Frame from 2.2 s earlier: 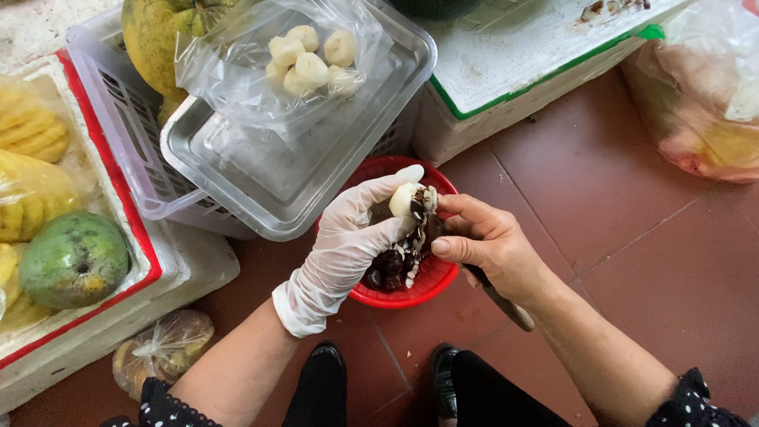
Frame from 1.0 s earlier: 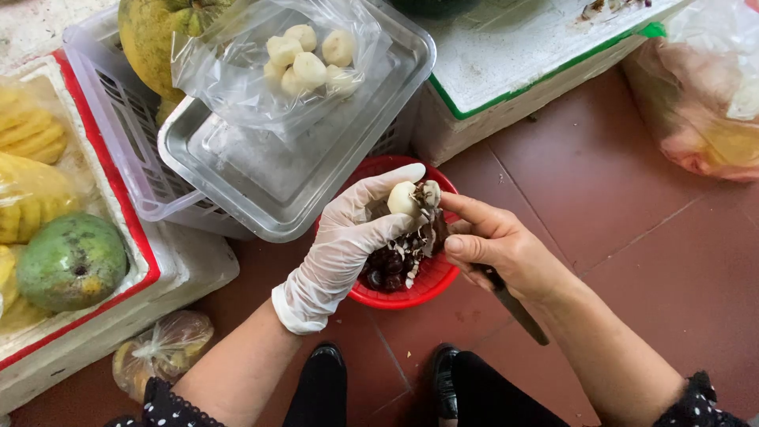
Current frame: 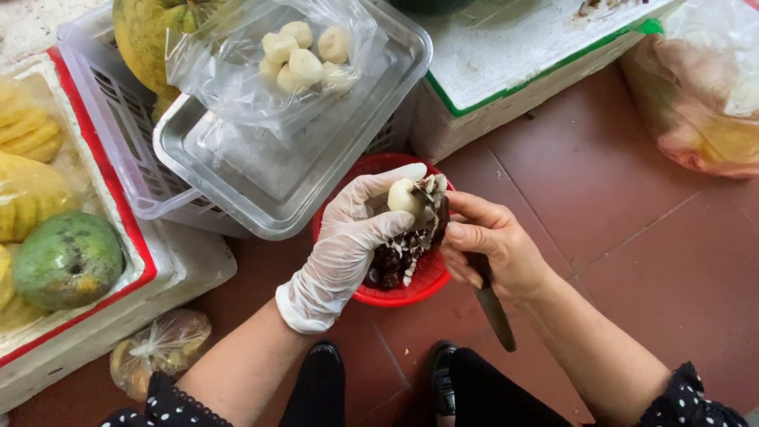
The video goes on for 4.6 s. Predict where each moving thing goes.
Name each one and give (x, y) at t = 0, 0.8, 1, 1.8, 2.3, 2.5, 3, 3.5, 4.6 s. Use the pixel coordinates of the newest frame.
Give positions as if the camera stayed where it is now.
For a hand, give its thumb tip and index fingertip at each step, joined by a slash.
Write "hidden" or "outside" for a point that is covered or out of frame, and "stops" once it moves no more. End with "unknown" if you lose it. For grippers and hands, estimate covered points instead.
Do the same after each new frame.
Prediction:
knife with wooden handle: (479, 268) (481, 281) (484, 283) (485, 272) (486, 269) (485, 265) (464, 272) (464, 270) (481, 264)
white peeled water chestnut: (406, 197) (383, 195) (379, 191) (396, 205) (381, 191) (374, 187) (387, 195) (393, 193) (404, 195)
left hand: (429, 221)/(420, 170) (369, 193)/(375, 169) (370, 190)/(374, 154) (383, 206)/(393, 163) (377, 198)/(387, 163) (369, 196)/(377, 165) (386, 200)/(388, 165) (396, 198)/(396, 165) (410, 206)/(403, 165)
right hand: (449, 229)/(430, 198) (434, 236)/(425, 215) (426, 238)/(424, 193) (443, 226)/(425, 186) (443, 223)/(427, 193) (439, 237)/(427, 200) (425, 250)/(417, 189) (424, 251)/(413, 197) (457, 222)/(435, 186)

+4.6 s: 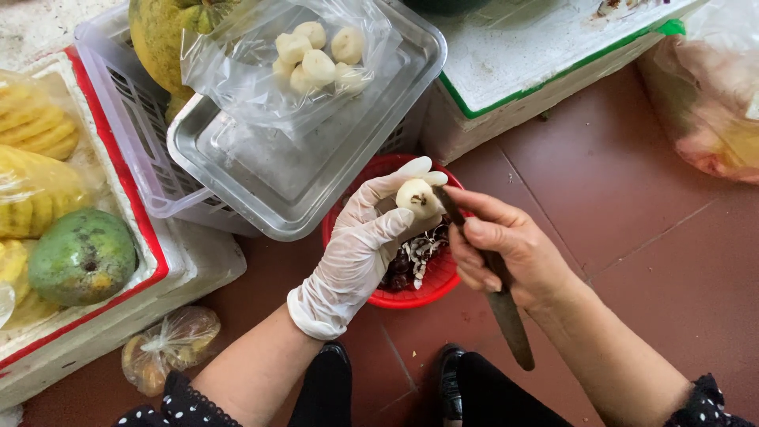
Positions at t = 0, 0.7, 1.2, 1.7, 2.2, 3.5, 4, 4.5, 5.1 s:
knife with wooden handle: (492, 270) (483, 272) (483, 274) (500, 266) (488, 275) (486, 272) (501, 277) (492, 274) (511, 268)
left hand: (421, 210)/(414, 168) (425, 208)/(418, 174) (419, 220)/(435, 204) (435, 227)/(426, 180) (417, 207)/(408, 163) (432, 211)/(417, 164) (426, 210)/(413, 165) (442, 221)/(423, 170) (428, 211)/(413, 168)
right hand: (469, 226)/(446, 189) (443, 259)/(433, 198) (438, 251)/(429, 200) (470, 223)/(453, 177) (449, 253)/(439, 194) (447, 244)/(433, 201) (467, 247)/(449, 193) (451, 247)/(441, 194) (477, 235)/(457, 188)

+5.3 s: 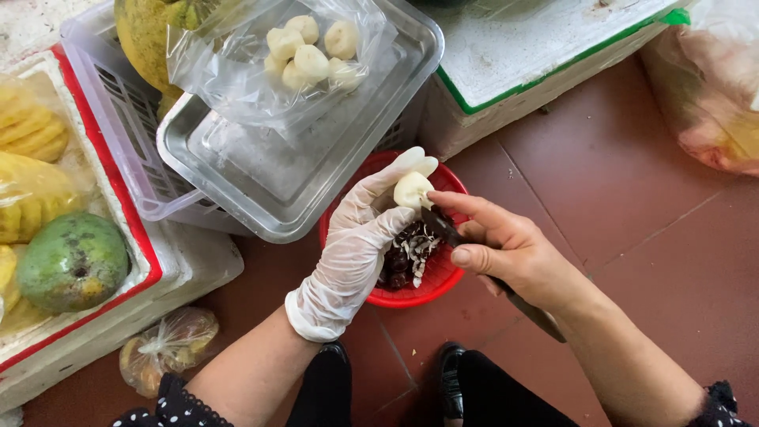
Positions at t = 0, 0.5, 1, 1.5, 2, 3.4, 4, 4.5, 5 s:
knife with wooden handle: (490, 275) (493, 272) (517, 263) (503, 278) (504, 288) (508, 311) (505, 296) (494, 302) (498, 301)
white peeled water chestnut: (413, 191) (414, 193) (409, 188) (389, 179) (309, 27) (318, 38) stops
left hand: (423, 205)/(407, 158) (432, 208)/(418, 158) (417, 203)/(404, 154) (386, 190)/(374, 135) (289, 32)/(315, 29) (407, 271)/(395, 268) (376, 263)/(370, 241) (398, 280)/(400, 278) (393, 257)/(398, 251)
right hand: (453, 255)/(437, 195) (451, 252)/(435, 200) (480, 224)/(459, 178) (455, 233)/(444, 197) (453, 239)/(443, 203) (470, 252)/(460, 230) (470, 253)/(477, 237) (463, 255)/(462, 234) (467, 252)/(466, 230)

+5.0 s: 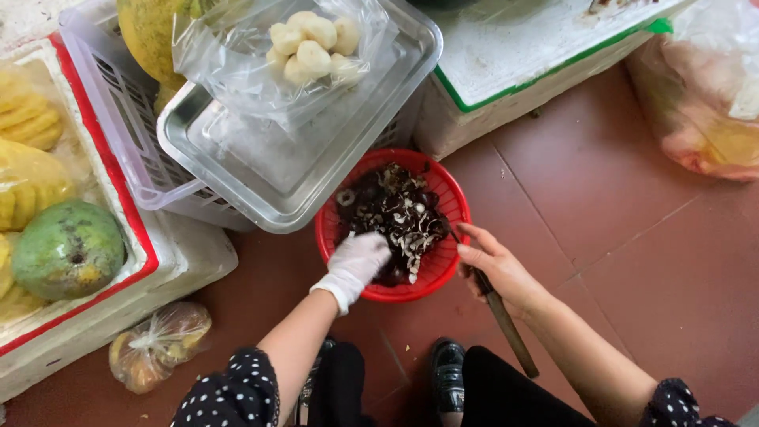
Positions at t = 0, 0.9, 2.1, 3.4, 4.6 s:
knife with wooden handle: (490, 294) (496, 294) (507, 292) (492, 279) (497, 284)
dark-skinned water chestnut: hidden (409, 255) (419, 211) (421, 225) (426, 219)
left hand: (387, 251)/(392, 247) (419, 273)/(414, 247) (418, 236)/(416, 168) (401, 221)/(432, 198) (433, 236)/(422, 180)
right hand: (460, 246)/(459, 226) (467, 251)/(460, 219) (455, 288)/(452, 216) (448, 292)/(439, 225) (450, 261)/(445, 213)

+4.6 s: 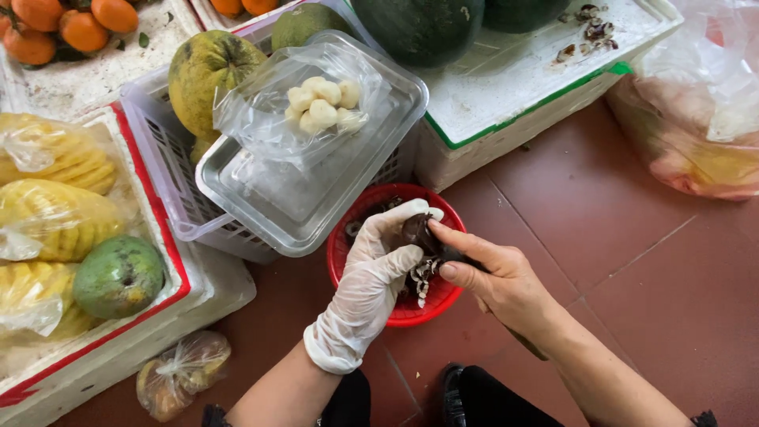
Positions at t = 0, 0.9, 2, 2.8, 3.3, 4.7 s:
knife with wooden handle: (484, 287) (468, 278) (470, 295) (474, 280) (472, 288) (478, 277)
dark-skinned water chestnut: (419, 232) (408, 240) (402, 234) (405, 239) (404, 252) (415, 248)
left hand: (424, 245)/(415, 202) (404, 242)/(409, 219) (385, 225)/(399, 211) (386, 231)/(400, 216) (390, 224)/(406, 235) (402, 239)/(419, 227)
right hand: (442, 269)/(436, 229) (427, 281)/(423, 229) (438, 288)/(433, 227) (433, 288)/(425, 235) (432, 298)/(421, 249) (444, 291)/(437, 246)

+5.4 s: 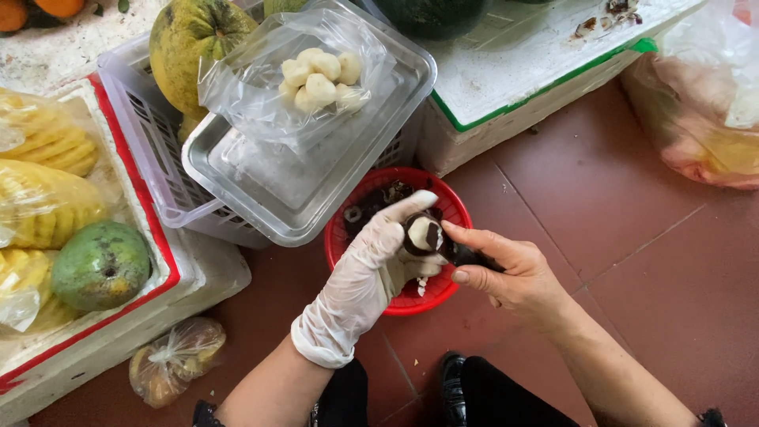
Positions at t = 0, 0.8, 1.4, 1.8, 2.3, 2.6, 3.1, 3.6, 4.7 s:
knife with wooden handle: (489, 267) (489, 274) (489, 289) (486, 275) (488, 279) (487, 269) (488, 276) (491, 300) (488, 299)
dark-skinned water chestnut: (422, 235) (420, 250) (423, 240) (418, 241) (418, 253) (423, 232) (421, 243) (419, 255) (420, 256)
left hand: (402, 224)/(425, 203) (412, 229)/(441, 230) (408, 212)/(438, 213) (408, 226)/(430, 217) (410, 232)/(438, 233) (411, 230)/(424, 208) (407, 230)/(427, 220) (410, 233)/(440, 232) (414, 235)/(433, 224)

